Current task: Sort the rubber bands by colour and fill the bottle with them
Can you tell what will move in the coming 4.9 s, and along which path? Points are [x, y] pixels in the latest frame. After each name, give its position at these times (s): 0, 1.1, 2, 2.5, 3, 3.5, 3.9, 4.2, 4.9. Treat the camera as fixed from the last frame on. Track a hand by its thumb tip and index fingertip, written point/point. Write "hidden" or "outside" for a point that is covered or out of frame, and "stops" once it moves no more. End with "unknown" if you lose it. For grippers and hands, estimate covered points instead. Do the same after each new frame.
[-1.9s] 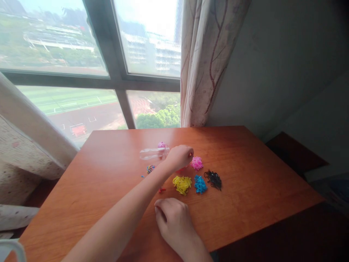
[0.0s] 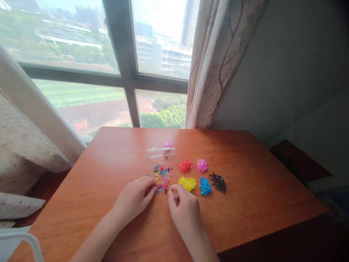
black rubber band: [166, 191] [166, 191] [166, 189] [171, 189] [224, 186] [221, 184] hidden hidden hidden
left hand: [154, 188]/[156, 192] [155, 188]/[157, 191] [155, 188]/[157, 191] [155, 188]/[157, 191] [155, 188]/[157, 192] [155, 188]/[157, 192] [155, 190]/[157, 192] [161, 195]/[160, 198] [161, 187]/[162, 189]
right hand: [173, 192]/[169, 195] [177, 186]/[174, 186] [171, 193]/[168, 194] [177, 195]/[172, 197] [229, 187]/[228, 187] [226, 185]/[224, 185] [184, 194]/[179, 195] [175, 199]/[170, 202] [176, 199]/[170, 201]

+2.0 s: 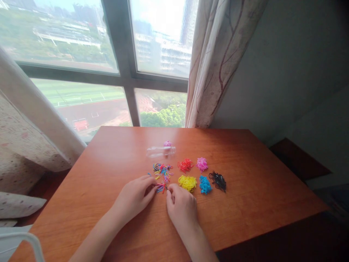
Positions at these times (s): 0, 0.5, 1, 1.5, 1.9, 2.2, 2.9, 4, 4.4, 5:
black rubber band: [166, 188] [171, 188] [224, 185] [221, 183] hidden hidden hidden hidden hidden hidden
left hand: [155, 187]/[158, 190] [155, 187]/[158, 190] [155, 187]/[157, 191] [155, 187]/[157, 190] [155, 189]/[157, 191] [162, 194]/[160, 197] [161, 186]/[162, 188] [158, 178]/[159, 179] [153, 185]/[156, 188] [155, 186]/[157, 190]
right hand: [171, 192]/[168, 193] [177, 194]/[172, 196] [229, 185]/[228, 186] [226, 184]/[224, 184] [185, 192]/[179, 194] [175, 198]/[170, 201] [176, 198]/[170, 200] [175, 200]/[170, 202] stops

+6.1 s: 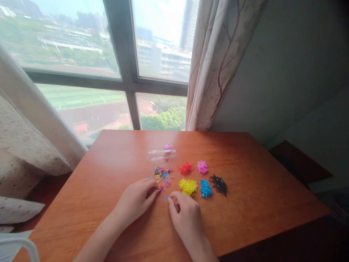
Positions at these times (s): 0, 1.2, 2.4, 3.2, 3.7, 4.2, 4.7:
blue rubber band: [166, 199] [207, 189] hidden hidden hidden hidden hidden
red rubber band: [160, 189] [159, 187] [182, 168] [181, 174] [181, 173] hidden hidden
left hand: [156, 190]/[157, 195] [157, 189]/[159, 193] [178, 170]/[177, 171] [171, 181]/[176, 183] [172, 178]/[178, 178] [153, 192]/[154, 193] [155, 192]/[156, 195]
right hand: [172, 198]/[169, 202] [208, 193]/[206, 193] [172, 215]/[167, 218] [172, 214]/[166, 216] [173, 215]/[166, 218] [171, 203]/[167, 203] [167, 194]/[163, 189]

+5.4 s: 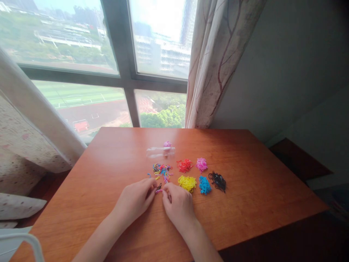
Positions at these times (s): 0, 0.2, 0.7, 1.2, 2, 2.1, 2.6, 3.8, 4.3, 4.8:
pink rubber band: [159, 191] [158, 191] [176, 179] [205, 161] [201, 161] hidden hidden hidden hidden hidden
black rubber band: [159, 186] [159, 186] [159, 186] [159, 186] [159, 186] [159, 186] [161, 190] [224, 182] hidden hidden
black rubber band: hidden hidden [159, 185] [159, 185] [159, 185] [159, 185] [159, 185] [159, 185] [157, 184] [185, 176]
left hand: [154, 189]/[154, 192] [154, 189]/[154, 192] [154, 188]/[154, 192] [153, 189]/[154, 192] [153, 189]/[152, 194] [153, 189]/[152, 193] [154, 189]/[153, 193] [154, 189]/[153, 192] [153, 188]/[154, 190] [180, 177]/[182, 180]
right hand: [167, 192]/[164, 193] [166, 192]/[162, 193] [182, 182]/[179, 184] [208, 160]/[207, 162] [203, 163]/[201, 163] [191, 172]/[187, 173] [166, 194]/[163, 190] [229, 183]/[227, 183] [214, 182]/[212, 181] [170, 207]/[166, 210]

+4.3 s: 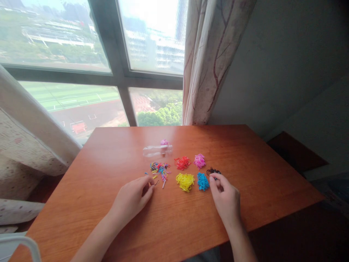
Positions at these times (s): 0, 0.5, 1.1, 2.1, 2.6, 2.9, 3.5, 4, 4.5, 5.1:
black rubber band: [155, 183] [183, 174] [216, 171] hidden hidden hidden hidden hidden hidden hidden
pile of mixed-colour rubber bands: [159, 170] [159, 170] [159, 170] [159, 170] [156, 171] [156, 175] [157, 178] stops
left hand: [151, 187]/[152, 189] [177, 175]/[179, 177] [216, 170]/[216, 164] [141, 172]/[144, 169] [150, 172]/[154, 168] [151, 175]/[156, 172] [146, 182]/[151, 175] [147, 185]/[151, 186] stops
right hand: [212, 178]/[210, 177] [168, 205]/[165, 208] [170, 207]/[164, 207] [170, 192]/[168, 177] [164, 177]/[167, 171] [161, 184]/[162, 178] [168, 195]/[165, 188] [165, 191]/[162, 186] [167, 192]/[163, 194] [171, 189]/[167, 192]

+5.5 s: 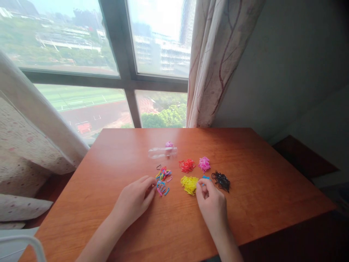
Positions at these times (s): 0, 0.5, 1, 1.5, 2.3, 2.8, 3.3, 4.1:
blue rubber band: [167, 192] [167, 192] [167, 192] [167, 192] [177, 197] [211, 185] [211, 183] hidden
right hand: [199, 185]/[198, 186] [201, 181]/[200, 183] [200, 180]/[198, 182] [171, 197]/[167, 191] [183, 199]/[181, 203] [215, 187]/[214, 189] [216, 186]/[214, 186] [178, 200]/[172, 201]

